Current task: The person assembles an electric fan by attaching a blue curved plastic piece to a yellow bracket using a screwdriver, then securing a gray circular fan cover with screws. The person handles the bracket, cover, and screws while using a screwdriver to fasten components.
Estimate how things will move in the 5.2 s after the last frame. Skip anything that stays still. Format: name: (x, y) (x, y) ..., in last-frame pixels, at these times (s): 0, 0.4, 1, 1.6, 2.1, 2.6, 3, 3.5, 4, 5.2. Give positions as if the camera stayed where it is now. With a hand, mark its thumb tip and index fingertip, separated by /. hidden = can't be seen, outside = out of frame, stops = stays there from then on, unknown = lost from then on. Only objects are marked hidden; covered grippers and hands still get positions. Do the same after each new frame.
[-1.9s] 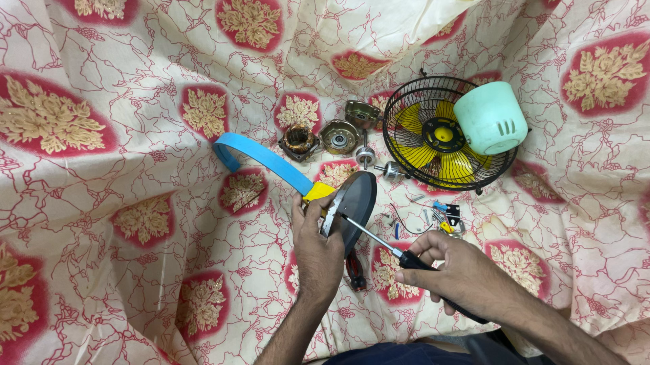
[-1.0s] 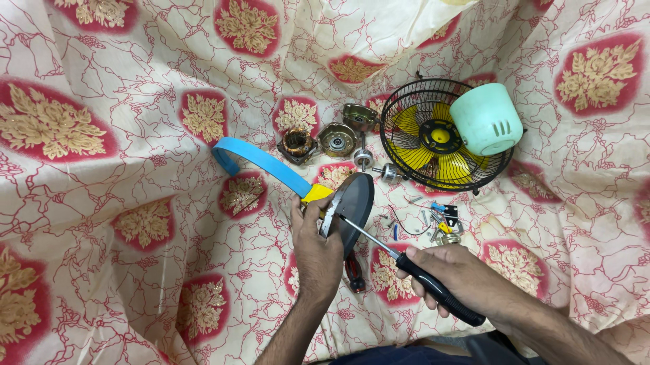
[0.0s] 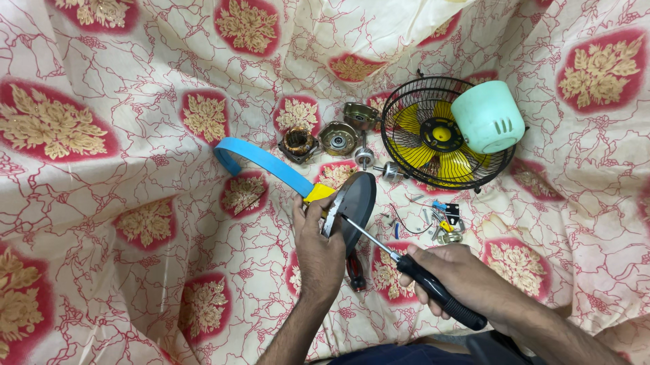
black-handled screwdriver: (408, 266) (407, 253) (408, 257) (410, 256) (409, 255) (422, 252) (415, 249) stops
fan stand (gray disc with yellow bracket and blue curved arm): (348, 203) (348, 202) (348, 202) (349, 203) (351, 206) (351, 207) (345, 188) (344, 203) (347, 205) (346, 199)
left hand: (336, 222)/(331, 197) (336, 223)/(331, 197) (336, 220)/(331, 196) (338, 220)/(332, 195) (339, 210)/(292, 183) (335, 191)/(325, 195) (325, 166)/(325, 169) (329, 184)/(317, 191) (339, 187)/(325, 193) (337, 183)/(324, 189)
right hand: (409, 244)/(408, 279) (401, 263)/(416, 267) (395, 265)/(410, 269) (403, 269)/(417, 266) (409, 258)/(412, 265) (417, 269)/(425, 245) (421, 242)/(412, 273) (413, 272)/(426, 246) (408, 256)/(419, 272) (406, 257)/(419, 255)

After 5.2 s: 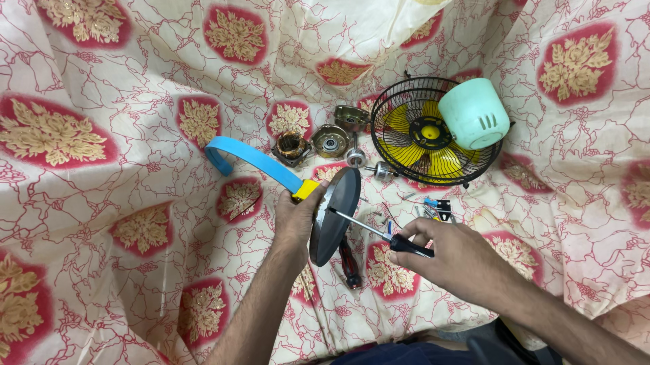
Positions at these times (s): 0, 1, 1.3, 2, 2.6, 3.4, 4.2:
black-handled screwdriver: (400, 243) (394, 245) (393, 254) (394, 251) (396, 244) stops
right hand: (392, 251)/(406, 249) (388, 259)/(402, 249) (397, 239)/(394, 259) (395, 241)/(393, 263) (390, 255)/(401, 247) (389, 253)/(404, 271) (395, 258)/(402, 258)

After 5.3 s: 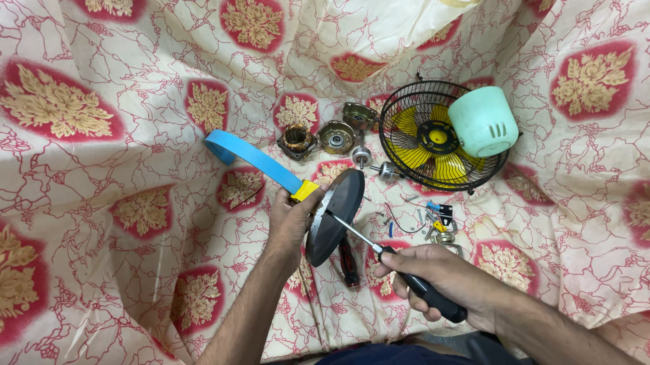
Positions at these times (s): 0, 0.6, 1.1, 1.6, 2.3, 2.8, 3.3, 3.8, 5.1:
black-handled screwdriver: (390, 258) (394, 259) (389, 250) (393, 246) (394, 251) (393, 236) (391, 240) (388, 252) (387, 250)
right hand: (385, 254)/(384, 274) (397, 247)/(387, 275) (385, 256)/(396, 272) (390, 263)/(400, 253) (385, 249)/(396, 273) (386, 248)/(403, 258) (385, 256)/(398, 253) (388, 236)/(379, 263) (383, 263)/(397, 262)

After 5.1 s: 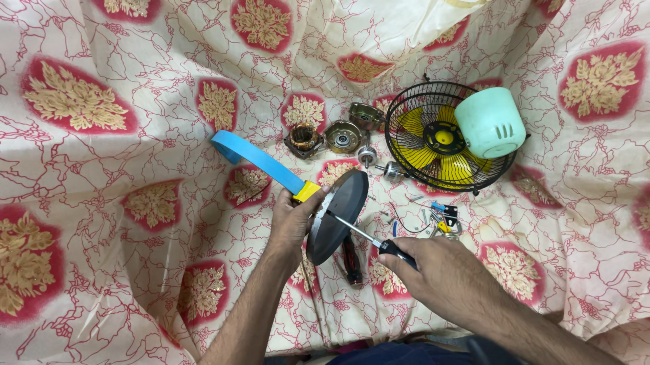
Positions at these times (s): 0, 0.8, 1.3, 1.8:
right hand: (385, 260)/(398, 260) (388, 263)/(396, 257) (385, 242)/(392, 274) (381, 255)/(386, 269)

